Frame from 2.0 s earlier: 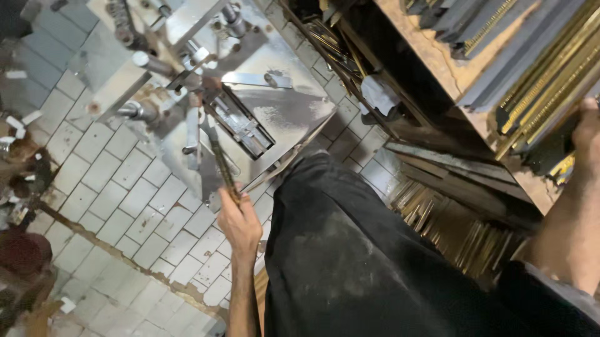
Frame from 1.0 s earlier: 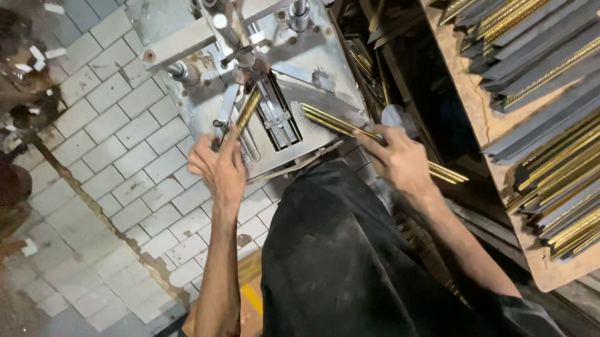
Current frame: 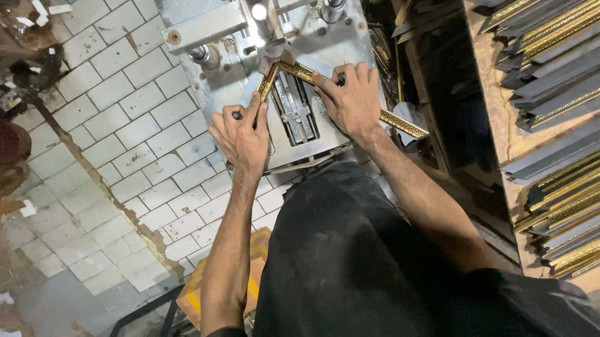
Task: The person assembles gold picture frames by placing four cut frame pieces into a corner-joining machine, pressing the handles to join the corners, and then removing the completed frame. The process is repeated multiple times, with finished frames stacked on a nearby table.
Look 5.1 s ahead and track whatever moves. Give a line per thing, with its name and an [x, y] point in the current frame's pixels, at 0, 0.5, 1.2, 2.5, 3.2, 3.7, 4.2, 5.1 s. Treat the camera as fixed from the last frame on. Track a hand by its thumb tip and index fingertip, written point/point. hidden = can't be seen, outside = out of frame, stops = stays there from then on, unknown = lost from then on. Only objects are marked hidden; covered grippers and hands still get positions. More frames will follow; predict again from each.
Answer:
short gold frame piece: [263, 91] [267, 91] [250, 109] [255, 121] [255, 121] [277, 131] [272, 110] [272, 110]
long gold frame piece: [354, 99] [360, 106] [324, 107] [324, 94] [324, 94] [358, 126] [333, 117] [333, 117]
short gold frame piece: hidden hidden hidden [302, 145] [266, 143] [265, 110] [264, 80] [265, 85]
long gold frame piece: hidden hidden hidden [591, 214] [402, 122] [372, 123] [360, 92] [356, 95]
left hand: [265, 108]/[257, 95] [268, 107]/[261, 94] [253, 129]/[243, 113] [307, 163]/[307, 155] [264, 168]/[256, 152] [258, 132]/[254, 116] [267, 99]/[258, 86] [269, 98]/[263, 92]
right hand: [318, 91]/[316, 78] [324, 93]/[318, 77] [538, 66]/[522, 36] outside [402, 134]/[384, 104] [355, 137]/[341, 110] [347, 99]/[340, 83] [324, 86]/[322, 75]

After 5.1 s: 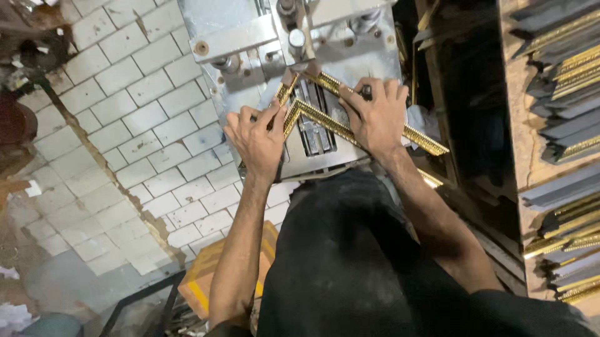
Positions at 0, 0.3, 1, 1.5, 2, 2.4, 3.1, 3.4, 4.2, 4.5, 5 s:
short gold frame piece: [289, 124] [289, 124] [248, 265] [276, 231] [277, 234] [274, 232] [252, 220] [200, 187] [273, 150] [339, 105] [333, 81]
long gold frame piece: [345, 134] [345, 134] [207, 154] [264, 124] [264, 130] [262, 136] [256, 127] [261, 122] [314, 210] [349, 207] [348, 201]
short gold frame piece: [281, 96] [280, 94] [346, 58] [348, 86] [333, 79] [336, 85] [346, 89] [348, 156] [249, 271] [269, 243] [273, 233]
long gold frame piece: [375, 112] [374, 106] [401, 176] [360, 208] [349, 200] [348, 201] [346, 194] [286, 219] [204, 218] [249, 165] [256, 135]
left hand: [285, 110]/[279, 103] [319, 132]/[314, 103] [216, 204]/[195, 190] [254, 156]/[251, 133] [285, 108]/[273, 91] [285, 112]/[278, 98] [285, 244]/[292, 239] [208, 248]/[217, 238] [196, 142]/[208, 146] [308, 80]/[300, 66] [282, 109]/[274, 94]
right hand: [343, 101]/[341, 90] [348, 104]/[352, 82] [410, 74]/[388, 64] [369, 111]/[361, 96] [345, 96]/[346, 83] [343, 99]/[348, 92] [347, 118]/[349, 73] [344, 116]/[347, 75] [354, 111]/[345, 78] [359, 132]/[352, 90] [347, 98]/[345, 86]

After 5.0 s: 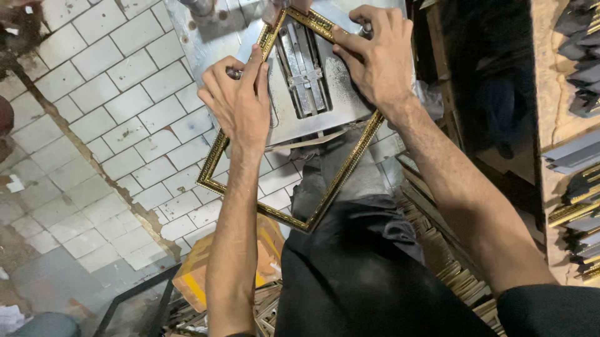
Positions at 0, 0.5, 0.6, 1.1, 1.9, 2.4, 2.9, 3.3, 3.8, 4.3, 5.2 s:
short gold frame piece: [323, 28] [323, 37] [325, 37] [331, 60] outside hidden hidden hidden hidden hidden hidden
long gold frame piece: [345, 170] [346, 174] [344, 171] [323, 190] hidden hidden hidden hidden hidden hidden hidden
short gold frame piece: [262, 209] [262, 211] [259, 206] [250, 215] hidden hidden hidden hidden hidden hidden hidden
long gold frame piece: [239, 98] [242, 106] [238, 107] [249, 96] outside hidden hidden hidden hidden hidden hidden
short gold frame piece: hidden hidden hidden hidden hidden outside [545, 156] [269, 103] [269, 109] [274, 67] [264, 46]
long gold frame piece: hidden hidden hidden hidden hidden hidden hidden outside outside [432, 133] [373, 67]
left hand: [267, 67]/[257, 49] [270, 74]/[261, 58] [271, 75]/[261, 61] [234, 136]/[207, 135] [251, 112]/[221, 101] [247, 116]/[221, 109] [356, 149]/[336, 110] [268, 115]/[259, 97] [260, 122]/[238, 101] [261, 101]/[257, 82] [267, 74]/[257, 58]
right hand: [341, 51]/[339, 36] [339, 57]/[339, 44] [338, 58]/[335, 43] [342, 120]/[339, 96] outside [555, 6]/outside [472, 112]/[486, 105] outside outside [413, 150]/[405, 120] [328, 52]/[331, 36]

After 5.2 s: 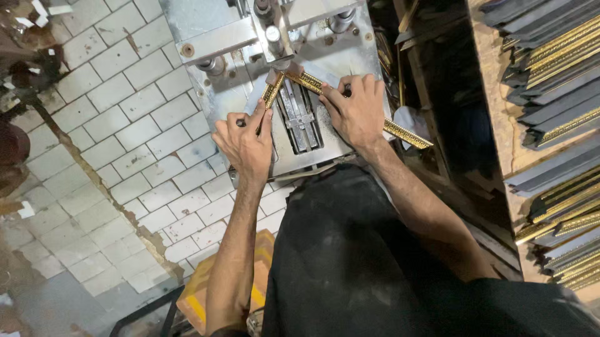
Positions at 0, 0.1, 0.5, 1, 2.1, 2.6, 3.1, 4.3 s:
short gold frame piece: [269, 98] [270, 99] [271, 91] [557, 104] outside hidden hidden hidden
long gold frame piece: [358, 110] [358, 112] [360, 109] [457, 45] outside outside hidden hidden
short gold frame piece: hidden hidden hidden hidden [399, 177] [293, 128] [274, 121] [269, 93]
long gold frame piece: hidden hidden hidden hidden hidden outside hidden [358, 109]
left hand: [271, 116]/[262, 104] [271, 117]/[263, 105] [264, 112]/[256, 103] [254, 131]/[247, 129] [367, 167]/[365, 142] [300, 147]/[297, 131] [264, 153]/[260, 135] [271, 110]/[262, 99]
right hand: [321, 98]/[323, 86] [321, 99]/[323, 87] [319, 99]/[319, 83] [506, 180]/[511, 170] [464, 178]/[455, 178] outside unknown

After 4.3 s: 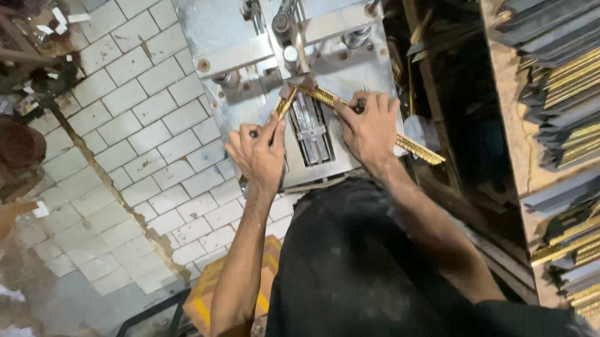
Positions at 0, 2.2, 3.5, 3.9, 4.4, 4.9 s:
short gold frame piece: hidden [372, 187] [331, 112] [325, 99] [338, 122] [313, 204]
long gold frame piece: hidden hidden [349, 210] [346, 210] [347, 205] [237, 273]
short gold frame piece: [281, 108] [206, 270] [277, 240] [272, 239] [258, 230] [149, 215]
long gold frame piece: [370, 124] [322, 236] [263, 144] [261, 148] [258, 143] [221, 146]
left hand: [283, 124]/[275, 114] [299, 225]/[281, 222] [285, 121]/[275, 108] [286, 124]/[279, 112] [291, 240]/[268, 238] [150, 273]/[158, 267]
right hand: [340, 118]/[335, 103] [423, 128]/[441, 100] [345, 109]/[346, 100] [342, 107]/[339, 92] [343, 131]/[343, 91] [343, 126]/[341, 91]

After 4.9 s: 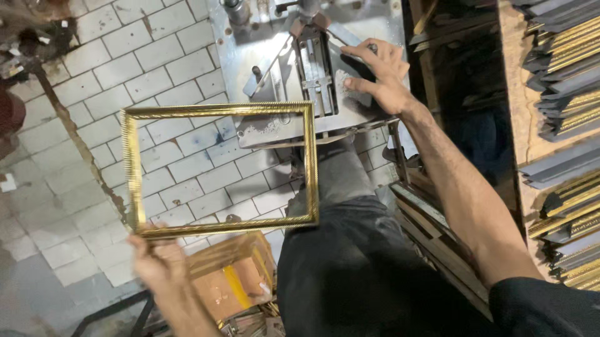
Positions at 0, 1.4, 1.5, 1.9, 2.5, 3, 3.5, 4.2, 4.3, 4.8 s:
short gold frame piece: [310, 164] [272, 206] [269, 203] [267, 201] hidden hidden hidden hidden hidden hidden
long gold frame piece: [225, 227] [260, 104] [259, 106] [256, 107] [245, 100] outside hidden hidden hidden hidden
short gold frame piece: [132, 170] [339, 55] [336, 56] [337, 58] [342, 90] outside hidden hidden hidden hidden
long gold frame piece: [217, 110] [347, 176] [346, 175] [344, 175] [314, 202] hidden hidden hidden hidden hidden
short gold frame piece: hidden hidden hidden hidden hidden hidden hidden outside [536, 120] [267, 91]
left hand: [126, 233]/[136, 228] [289, 79]/[279, 65] [289, 81]/[281, 69] [287, 79]/[278, 66] [216, 138]/[194, 138] [241, 109]/[207, 97] [263, 134]/[246, 119] [310, 113]/[292, 80] [357, 140]/[359, 94] [289, 116]/[290, 120]
right hand: [346, 90]/[346, 56] [343, 75]/[347, 65] [341, 71]/[347, 62] [342, 78]/[345, 69] [343, 187]/[344, 167] outside [599, 57]/outside [592, 103]/[598, 105] [536, 121]/[552, 112] outside

